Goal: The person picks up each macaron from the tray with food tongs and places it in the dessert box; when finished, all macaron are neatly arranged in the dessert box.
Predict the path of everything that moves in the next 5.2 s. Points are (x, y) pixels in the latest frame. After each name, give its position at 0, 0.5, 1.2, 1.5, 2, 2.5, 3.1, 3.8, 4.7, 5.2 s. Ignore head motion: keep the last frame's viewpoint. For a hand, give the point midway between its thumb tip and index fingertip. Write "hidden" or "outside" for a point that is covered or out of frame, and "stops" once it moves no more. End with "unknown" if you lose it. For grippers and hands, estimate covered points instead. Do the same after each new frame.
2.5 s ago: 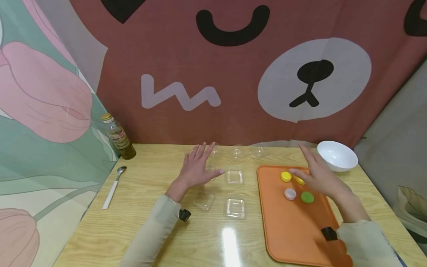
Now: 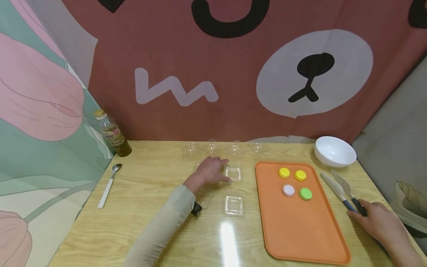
food tongs with blue handles: (356, 208) (356, 208) (367, 207) (355, 201) (339, 193) (329, 190) (327, 191) (325, 192) (325, 188) (316, 182)
yellow macaron: (284, 172) (284, 172) (284, 172) (284, 172) (284, 172) (284, 172) (284, 172) (284, 172) (283, 167) (273, 162)
right hand: (356, 207) (358, 206) (369, 206) (355, 198) (335, 191) (325, 189) (322, 189) (321, 191) (319, 187) (310, 182)

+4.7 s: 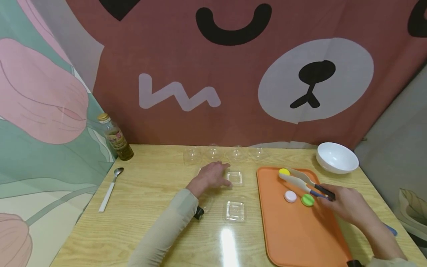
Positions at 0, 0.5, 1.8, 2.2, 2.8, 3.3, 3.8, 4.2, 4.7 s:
food tongs with blue handles: (327, 195) (318, 189) (287, 184) (279, 184) (273, 185) (272, 186) (273, 185) (277, 185) (284, 183)
yellow macaron: (284, 173) (275, 168) (247, 169) (240, 172) (235, 174) stops
right hand: (321, 193) (312, 188) (282, 183) (273, 184) (267, 184) (266, 185) (267, 185) (270, 184) (277, 182)

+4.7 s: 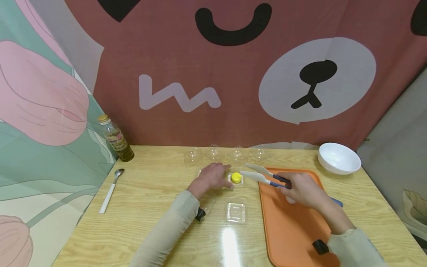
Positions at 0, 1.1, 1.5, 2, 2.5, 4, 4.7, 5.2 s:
food tongs with blue handles: (285, 184) (334, 189) (347, 196) (351, 203) (351, 207) (351, 209) (347, 205) (333, 196)
yellow macaron: (304, 182) (304, 182) (304, 182) (304, 182) (304, 182) (304, 182) (298, 176) (284, 170)
left hand: (234, 176) (233, 176) (227, 172) (210, 170) (204, 172) stops
right hand: (278, 183) (325, 188) (338, 195) (345, 199) (345, 204) (346, 209) (340, 203) (325, 195)

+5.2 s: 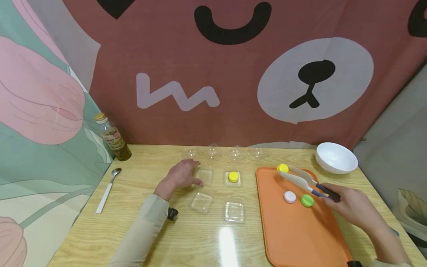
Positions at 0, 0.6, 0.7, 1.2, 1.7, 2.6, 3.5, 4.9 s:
food tongs with blue handles: (330, 195) (314, 186) (313, 184) (302, 176) (288, 176) (258, 174) (247, 177) (243, 178)
yellow macaron: (282, 169) (266, 164) (265, 162) (255, 157) (241, 160) (216, 165) (208, 172) (203, 175)
right hand: (323, 194) (306, 184) (304, 181) (295, 175) (280, 174) (253, 174) (241, 177) (239, 179)

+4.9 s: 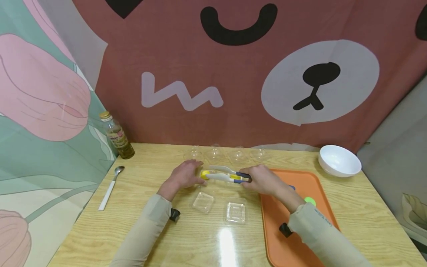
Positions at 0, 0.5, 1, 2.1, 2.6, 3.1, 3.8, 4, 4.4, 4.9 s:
food tongs with blue handles: (246, 179) (245, 178) (252, 177) (302, 190) (326, 201) (337, 208) (341, 211) (343, 213) (341, 218) (341, 222)
right hand: (241, 180) (240, 180) (248, 178) (292, 188) (318, 198) (328, 205) (332, 210) (333, 212) (332, 217) (333, 220)

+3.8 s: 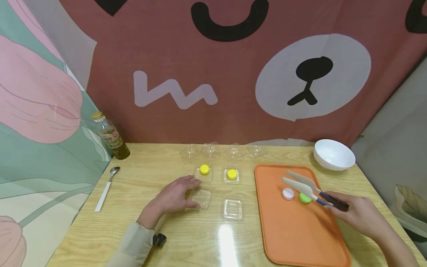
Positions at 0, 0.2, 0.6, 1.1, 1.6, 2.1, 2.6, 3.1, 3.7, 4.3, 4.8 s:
food tongs with blue handles: (336, 204) (338, 206) (336, 211) (336, 215) (335, 216) (335, 215) (333, 215) (332, 211) (321, 199) (296, 193) (276, 191)
pale pink macaron: (288, 194) (288, 194) (288, 194) (288, 194) (287, 194) (288, 193) (287, 192) (286, 189) (274, 180) (249, 179) (231, 181)
right hand: (328, 203) (329, 205) (328, 210) (329, 213) (328, 215) (326, 213) (326, 213) (325, 210) (311, 197) (286, 191) (267, 191)

